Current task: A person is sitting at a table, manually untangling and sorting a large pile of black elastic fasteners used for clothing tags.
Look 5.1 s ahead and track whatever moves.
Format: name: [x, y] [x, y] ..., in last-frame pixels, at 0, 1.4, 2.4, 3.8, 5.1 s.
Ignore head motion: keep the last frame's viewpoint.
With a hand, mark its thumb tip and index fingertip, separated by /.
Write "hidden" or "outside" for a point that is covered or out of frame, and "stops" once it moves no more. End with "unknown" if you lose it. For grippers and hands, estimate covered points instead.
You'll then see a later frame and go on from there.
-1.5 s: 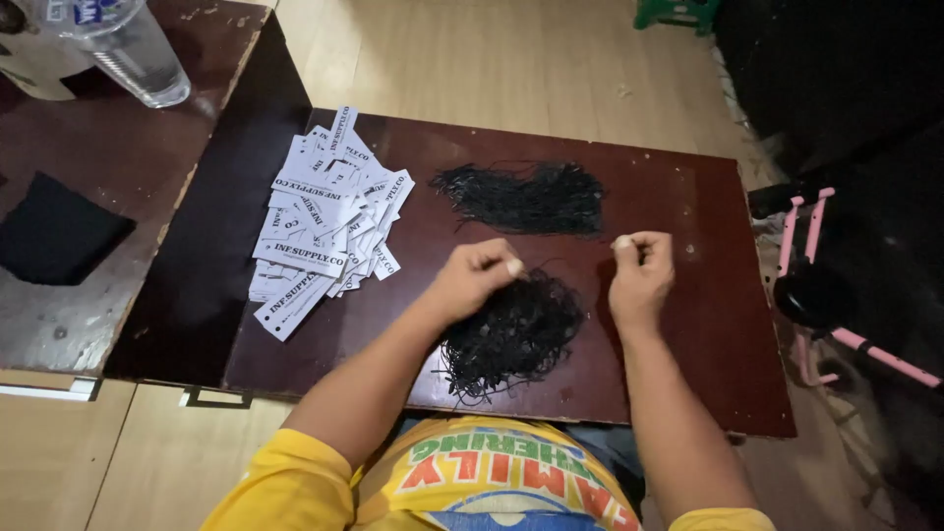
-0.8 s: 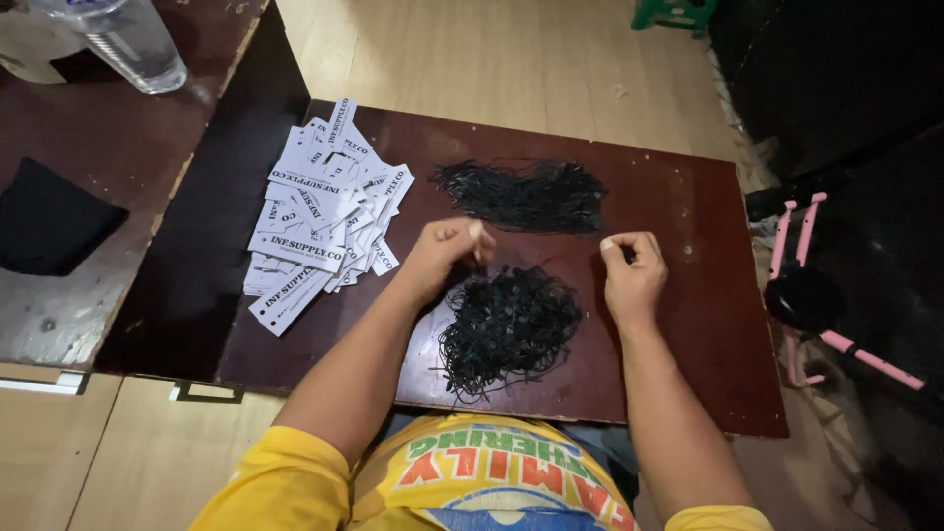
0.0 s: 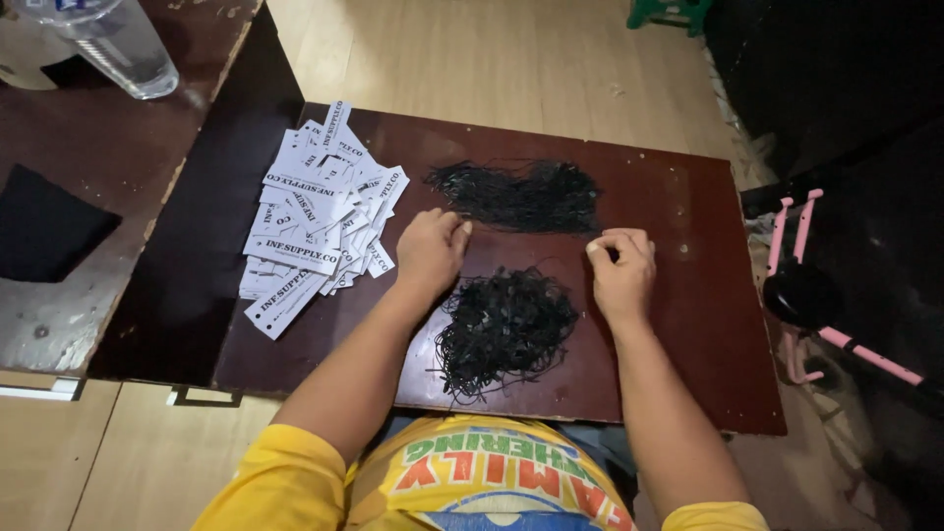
black elastic tag fastener: hidden hidden hidden [534, 279] [568, 256]
left hand: [468, 226]/[460, 230] [455, 246]/[451, 239] [505, 270]/[497, 260] [537, 293]/[542, 265] [525, 283]/[530, 278]
right hand: [593, 248]/[598, 247] [592, 263]/[578, 258] [586, 256]/[574, 244] [545, 272]/[540, 265] [612, 241]/[608, 235]

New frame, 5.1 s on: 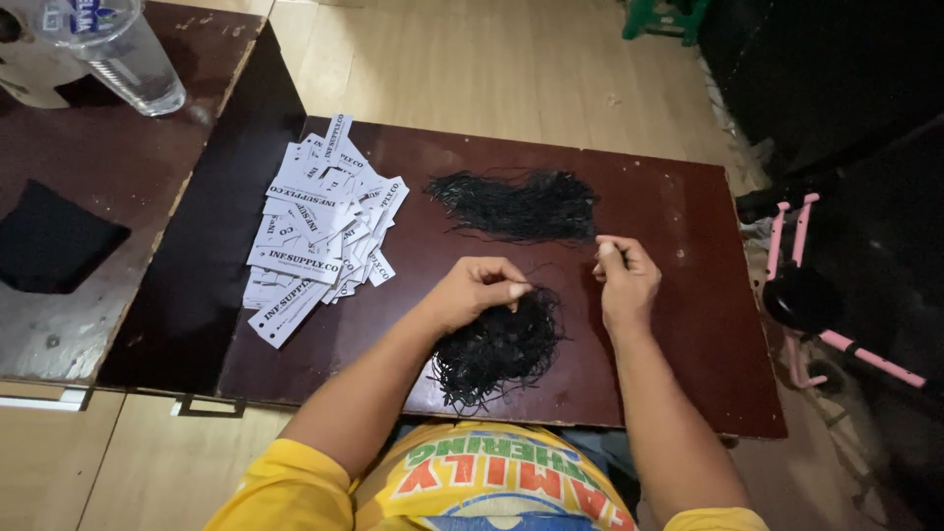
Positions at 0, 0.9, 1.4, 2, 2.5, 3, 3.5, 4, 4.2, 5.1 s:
black elastic tag fastener: [563, 263] [515, 243] [546, 254] [524, 243] [514, 242] [506, 245] [511, 248] [513, 251] [513, 251] [514, 241]
left hand: [522, 289]/[526, 284] [451, 239]/[442, 239] [517, 251]/[526, 261] [474, 257]/[463, 262] [450, 241]/[440, 242] [444, 236]/[434, 239] [444, 239]/[433, 240] [443, 243]/[433, 245] [431, 240]/[427, 240] [491, 268]/[483, 246]
right hand: [606, 247]/[603, 241] [581, 259]/[578, 250] [569, 258]/[565, 262] [586, 255]/[579, 247] [583, 256]/[580, 251] [536, 268]/[520, 262] [578, 268]/[577, 263] [584, 265]/[588, 262] [584, 263]/[591, 261] [563, 271]/[554, 254]

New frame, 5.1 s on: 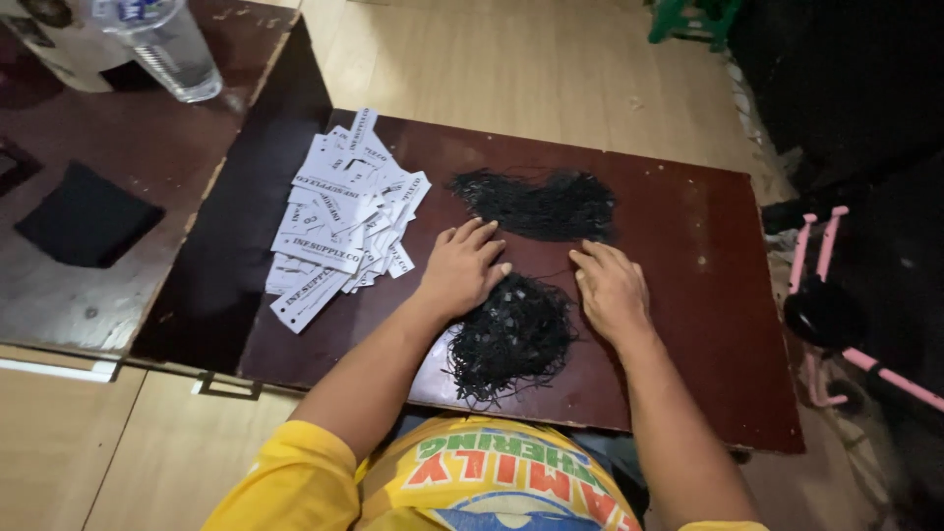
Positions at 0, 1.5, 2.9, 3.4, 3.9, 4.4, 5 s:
black elastic tag fastener: hidden [544, 279] [562, 273] [563, 279] [566, 279] [570, 285] [564, 258]
left hand: [510, 266]/[503, 244] [507, 272]/[490, 270] [533, 289]/[527, 281] [537, 366]/[555, 282] [544, 308]/[541, 240] [551, 286]/[553, 284] [519, 266]/[512, 269]
right hand: [581, 272]/[573, 256] [573, 287]/[569, 283] [596, 275]/[590, 260] [578, 286]/[566, 276] [595, 268]/[589, 268] [593, 267]/[594, 262] [617, 258]/[620, 247]

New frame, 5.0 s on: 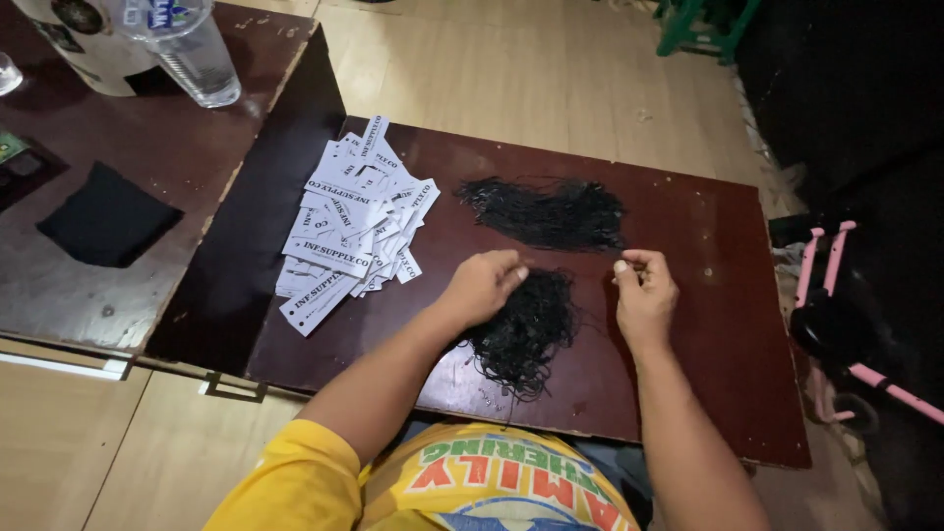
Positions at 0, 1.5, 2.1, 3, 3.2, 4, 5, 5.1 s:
black elastic tag fastener: [571, 265] [541, 250] [545, 251] [557, 248] hidden hidden hidden hidden
black elastic tag fastener: hidden hidden hidden hidden hidden [587, 273] [561, 257] [564, 258]
left hand: [526, 272]/[518, 275] [476, 241]/[468, 238] [484, 258]/[482, 243] [513, 272]/[504, 264] [514, 254]/[509, 252] [538, 277]/[540, 281] [484, 259]/[496, 244] [490, 267]/[510, 249]
right hand: [623, 266]/[626, 255] [605, 266]/[608, 261] [611, 277]/[606, 267] [616, 267]/[619, 248] [585, 275]/[582, 258] [646, 259]/[643, 258] [639, 279]/[632, 261] [639, 281]/[629, 266]

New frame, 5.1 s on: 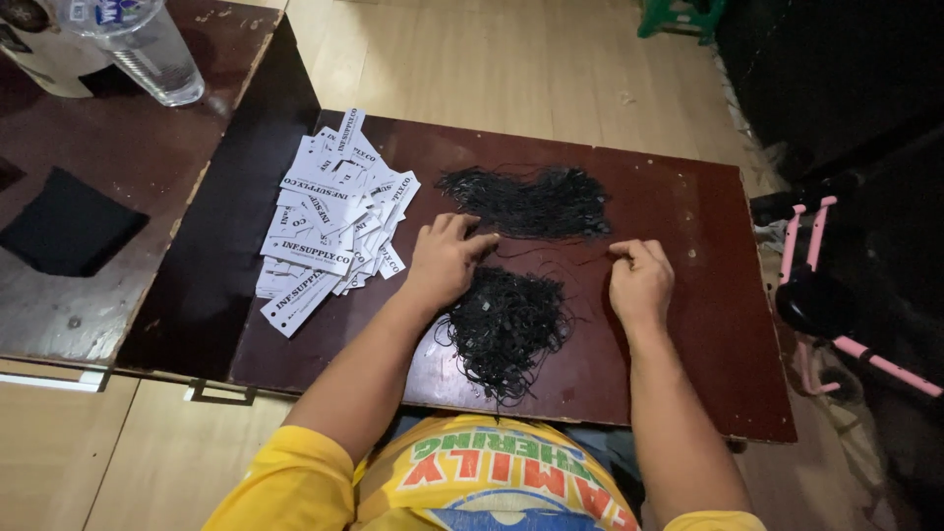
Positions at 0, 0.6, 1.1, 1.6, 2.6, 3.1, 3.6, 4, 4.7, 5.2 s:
black elastic tag fastener: [549, 246] [529, 250] [524, 250] [515, 251] [520, 250] [527, 245] [532, 248] [536, 241] [530, 232] hidden
left hand: [475, 258]/[494, 240] [468, 254]/[464, 244] [469, 252]/[462, 244] [468, 250]/[459, 245] [457, 246]/[456, 246] [461, 250]/[457, 245] [466, 260]/[462, 252] [475, 246]/[483, 231] [482, 237]/[489, 226] [467, 247]/[475, 242]
right hand: [625, 266]/[614, 251] [608, 274]/[593, 262] [577, 262]/[582, 255] [559, 272]/[555, 247] [573, 261]/[579, 253] [592, 257]/[594, 236] [608, 269]/[596, 261] [597, 259]/[590, 247] [572, 262]/[570, 243] [585, 261]/[578, 255]

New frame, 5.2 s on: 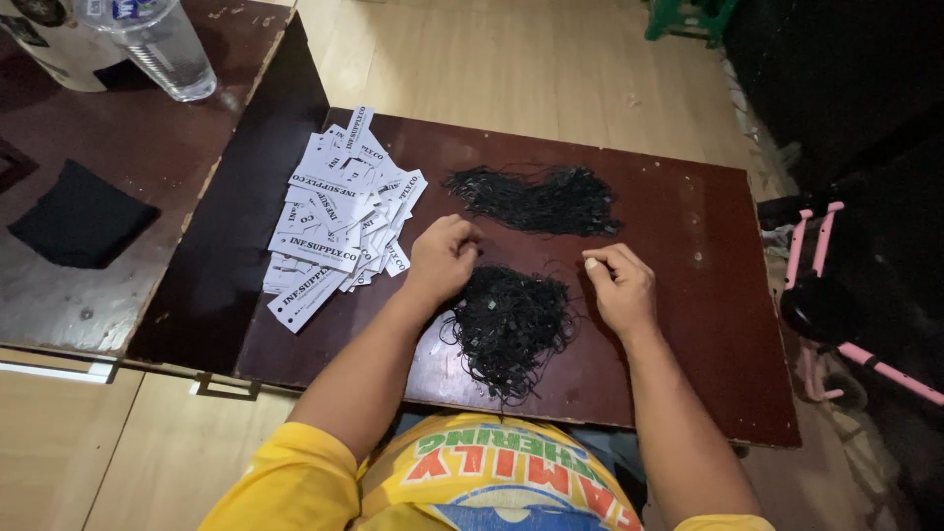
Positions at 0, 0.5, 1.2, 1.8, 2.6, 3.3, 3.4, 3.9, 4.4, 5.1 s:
black elastic tag fastener: hidden hidden [539, 279] [556, 282] [532, 243] [530, 242] [529, 241] [535, 246] [532, 239] [532, 233]
left hand: [473, 246]/[481, 241] [500, 313]/[491, 299] [532, 285]/[530, 264] [537, 291]/[542, 290] [470, 238]/[459, 239] [448, 237]/[453, 233] [455, 243]/[456, 239] [476, 252]/[467, 248] [482, 247]/[467, 221] [500, 254]/[494, 233]
right hand: [591, 262]/[583, 256] [590, 261]/[582, 258] [542, 284]/[540, 264] [575, 264]/[573, 272] [597, 258]/[598, 255] [611, 266]/[603, 254] [608, 267]/[595, 256] [609, 266]/[599, 258] [595, 263]/[597, 250] [566, 267]/[569, 244]

